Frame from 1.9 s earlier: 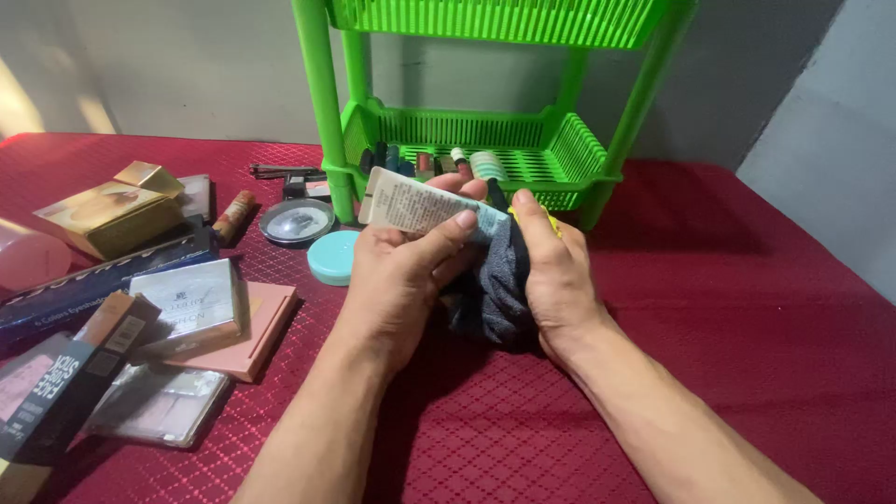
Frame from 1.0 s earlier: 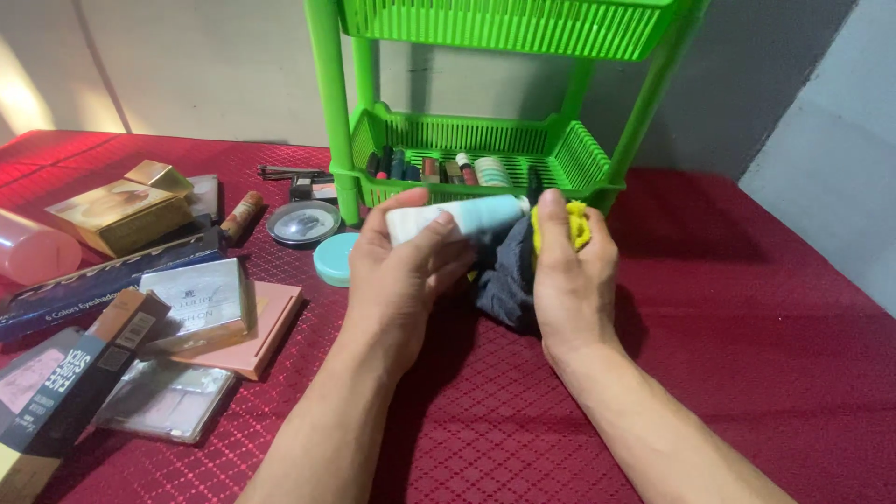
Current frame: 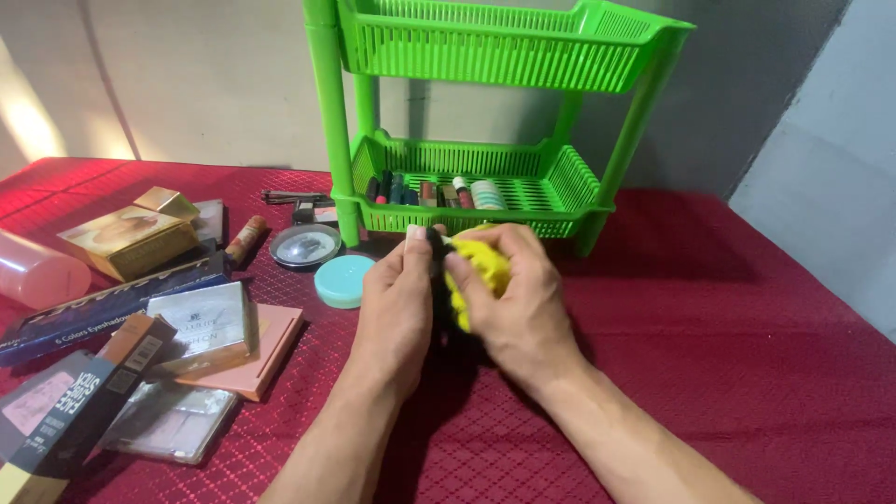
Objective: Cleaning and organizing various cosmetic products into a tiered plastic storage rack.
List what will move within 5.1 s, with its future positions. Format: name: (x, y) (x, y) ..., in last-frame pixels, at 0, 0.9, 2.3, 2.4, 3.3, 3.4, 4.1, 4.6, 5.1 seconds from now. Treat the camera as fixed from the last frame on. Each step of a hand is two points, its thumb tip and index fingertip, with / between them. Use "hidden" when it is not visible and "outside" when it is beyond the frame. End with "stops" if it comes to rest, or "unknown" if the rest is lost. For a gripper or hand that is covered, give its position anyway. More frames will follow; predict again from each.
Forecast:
white and teal cosmetic tube: (416, 234) outside (447, 165) (447, 162) (429, 160) (418, 161) (415, 168) (441, 168) (441, 168)
yellow and gray cleaning cloth: (469, 273) (316, 310) (316, 310) (316, 310) (316, 310) (316, 310) (316, 310) (316, 310) (378, 301)
left hand: (417, 232)/(454, 240) (348, 6)/(364, 7) (424, 222)/(435, 217) (425, 223)/(436, 218) (430, 228)/(439, 219) (431, 228)/(442, 221) (437, 231)/(445, 219) (433, 228)/(443, 217) (399, 343)/(346, 276)
right hand: (454, 260)/(469, 244) (470, 161)/(425, 190) (486, 147)/(487, 148) (484, 147)/(485, 149) (444, 150)/(449, 151) (426, 155)/(433, 154) (417, 163)/(434, 172) (437, 152)/(468, 140) (466, 198)/(468, 173)

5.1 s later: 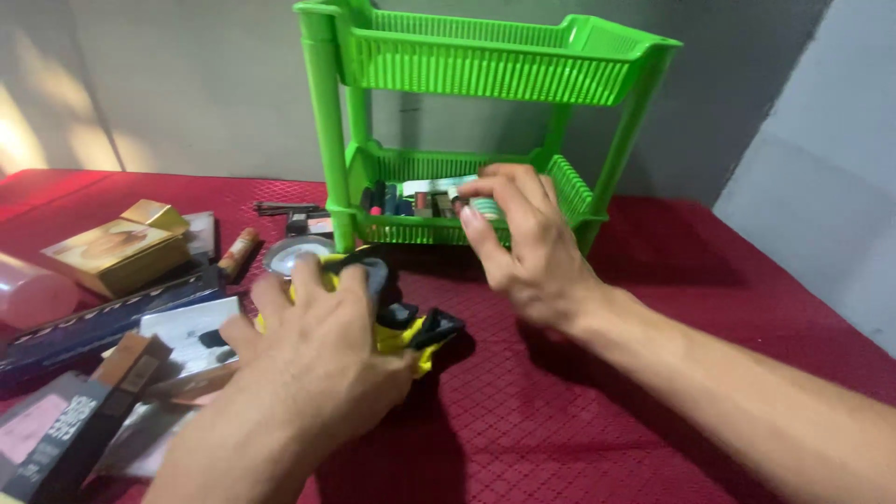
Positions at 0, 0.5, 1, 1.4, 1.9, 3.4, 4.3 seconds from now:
yellow and gray cleaning cloth: (381, 319) (431, 339) (415, 324) (412, 316) (447, 305) (413, 319) (449, 266)
long black and tan face stick box: (87, 417) (87, 417) (87, 417) (87, 417) (87, 417) (313, 234) (420, 240)
silver cosmetic box: (189, 340) (189, 340) (261, 310) (270, 293) (267, 308) stops
left hand: (403, 363)/(348, 294) (281, 371)/(203, 294) (245, 313)/(195, 258) (313, 275)/(279, 242) (264, 244)/(254, 248) (290, 194)/(280, 182) (399, 236)/(413, 214)
right hand: (470, 217)/(470, 191) (434, 336)/(435, 283) (415, 308)/(426, 270) (409, 302)/(424, 258) (237, 448)/(230, 318) (406, 363)/(412, 281) (439, 281)/(463, 238)

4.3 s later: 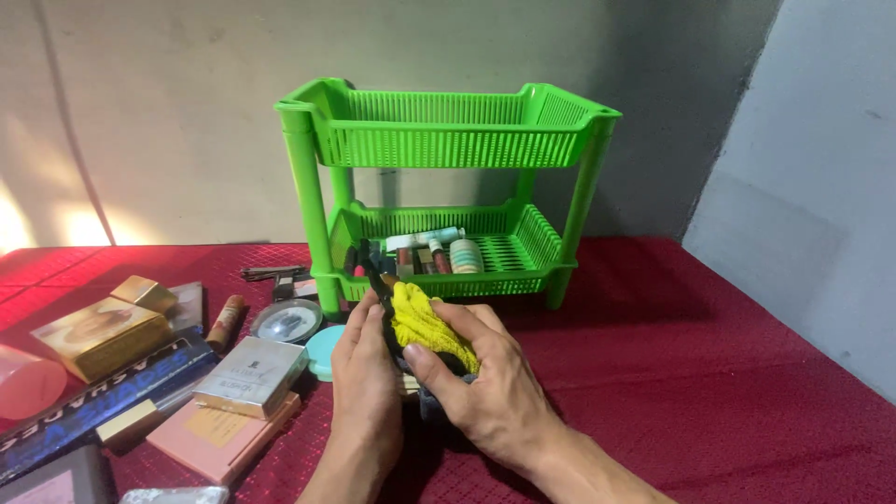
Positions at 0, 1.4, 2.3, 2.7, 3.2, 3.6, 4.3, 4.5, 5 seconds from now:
yellow and gray cleaning cloth: (423, 333) (485, 330) (469, 332) (488, 340) (493, 344) (487, 347) (505, 339) (454, 341) (498, 345)
long black and tan face stick box: (392, 315) (436, 322) (410, 303) (411, 342) (413, 332) (412, 330) (408, 334) (413, 354) (432, 349)
left hand: (376, 305)/(390, 281) (453, 353)/(438, 306) (430, 297)/(401, 264) (409, 324)/(392, 301) (408, 326)/(384, 294) (405, 325)/(383, 298) (421, 332)/(401, 288) (448, 362)/(449, 313) (445, 353)/(440, 308)
right hand: (412, 353)/(435, 305) (497, 301)/(500, 288) (466, 290)/(458, 276) (471, 301)/(479, 287) (494, 299)/(478, 295) (502, 297)/(477, 289) (526, 292)/(516, 280) (442, 342)/(445, 317) (490, 315)/(495, 310)

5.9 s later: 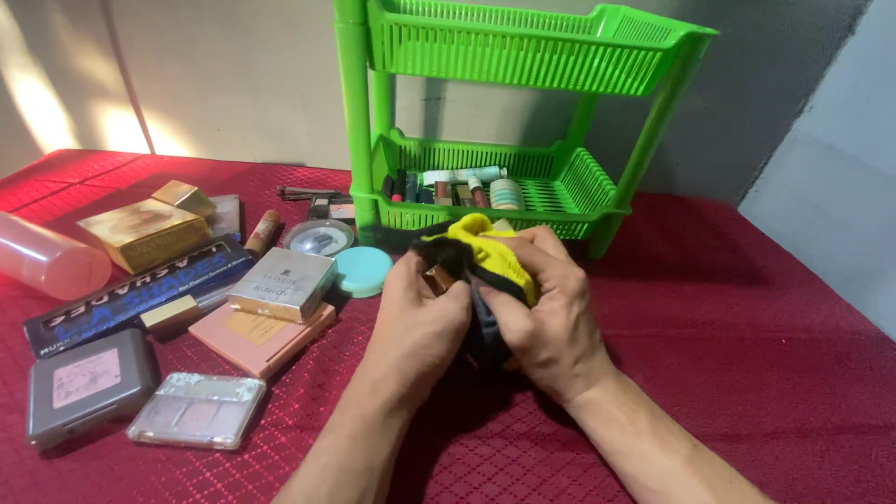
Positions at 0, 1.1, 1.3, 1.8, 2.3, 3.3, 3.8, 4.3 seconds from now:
yellow and gray cleaning cloth: (483, 273) (515, 263) (480, 270) (473, 282) (475, 299) stops
long black and tan face stick box: (445, 274) (450, 237) (426, 235) (404, 141) (539, 132) (525, 175) stops
left hand: (467, 285)/(476, 244) (458, 248)/(458, 213) (427, 235)/(444, 228) (386, 136)/(358, 134) (491, 166)/(461, 157) (476, 237)/(480, 227) (477, 241)/(483, 231) (426, 226)/(438, 203)
right hand: (485, 286)/(477, 248) (511, 228)/(505, 237) (456, 282)/(465, 266) (463, 225)/(531, 193) (572, 101)/(572, 102) (516, 198)/(527, 180) (503, 187)/(532, 170) (488, 210)/(492, 176)

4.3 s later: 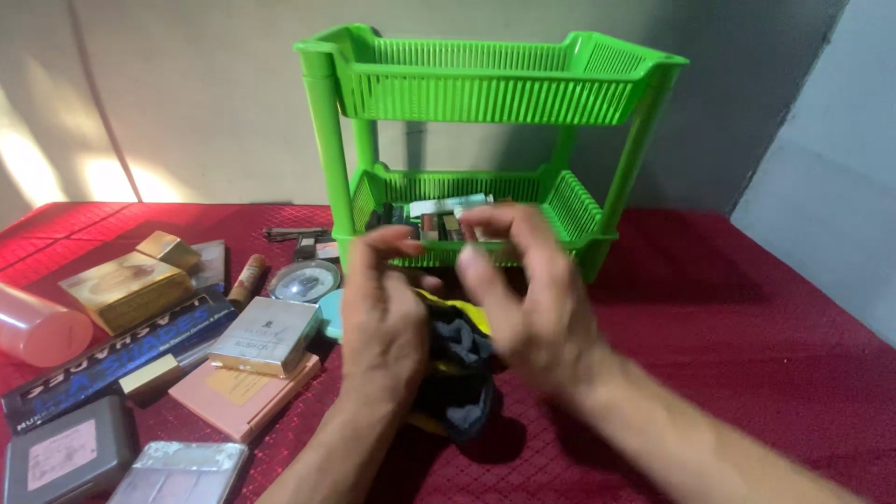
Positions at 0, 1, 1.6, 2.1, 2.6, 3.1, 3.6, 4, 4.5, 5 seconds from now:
yellow and gray cleaning cloth: (451, 361) (414, 347) (492, 281) (491, 294) (519, 289) (521, 283) (513, 287) (533, 281) (513, 288) (533, 294)
small brown concealer tube with tan cap: (248, 280) (263, 268) (390, 226) (427, 258) (458, 284) (469, 314) (457, 312) (467, 310) (462, 317) (469, 305)
left hand: (411, 270)/(422, 246) (263, 263)/(207, 263) (372, 228)/(358, 204) (441, 265)/(435, 254) (461, 306)/(469, 258) (483, 322)/(486, 282) (475, 319)/(477, 282) (481, 323)/(481, 291) (480, 325)/(481, 298) (485, 320)/(479, 286)
right hand: (469, 259)/(473, 222) (419, 376)/(425, 313) (502, 295)/(497, 253) (470, 319)/(485, 255) (520, 279)/(511, 262) (515, 289)/(496, 276) (506, 295)/(491, 282) (523, 281)/(517, 268) (501, 292)/(486, 282) (551, 268)/(522, 264)

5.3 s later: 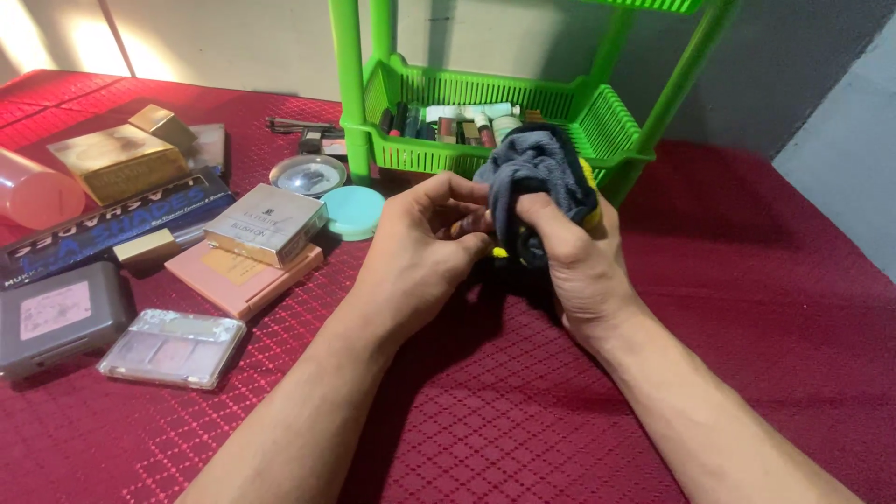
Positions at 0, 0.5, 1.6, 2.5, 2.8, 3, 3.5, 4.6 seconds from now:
yellow and gray cleaning cloth: (535, 189) (539, 195) (549, 204) (560, 202) (557, 202) (559, 205) (527, 218) (544, 220)
small brown concealer tube with tan cap: (470, 224) (473, 233) (478, 228) (487, 214) (488, 217) (487, 190) (474, 185) (492, 201)
left hand: (491, 235)/(493, 204) (491, 242)/(499, 216) (497, 241)/(506, 206) (503, 217)/(502, 202) (506, 229)/(496, 197) (498, 217)/(492, 191) (461, 167)/(469, 169) (484, 198)/(475, 185)
right hand: (526, 197)/(509, 184) (526, 212)/(510, 196) (533, 219)/(510, 213) (552, 205)/(535, 193) (543, 204)/(531, 193) (561, 178)/(546, 163) (524, 203)/(509, 181) (554, 184)/(533, 177)

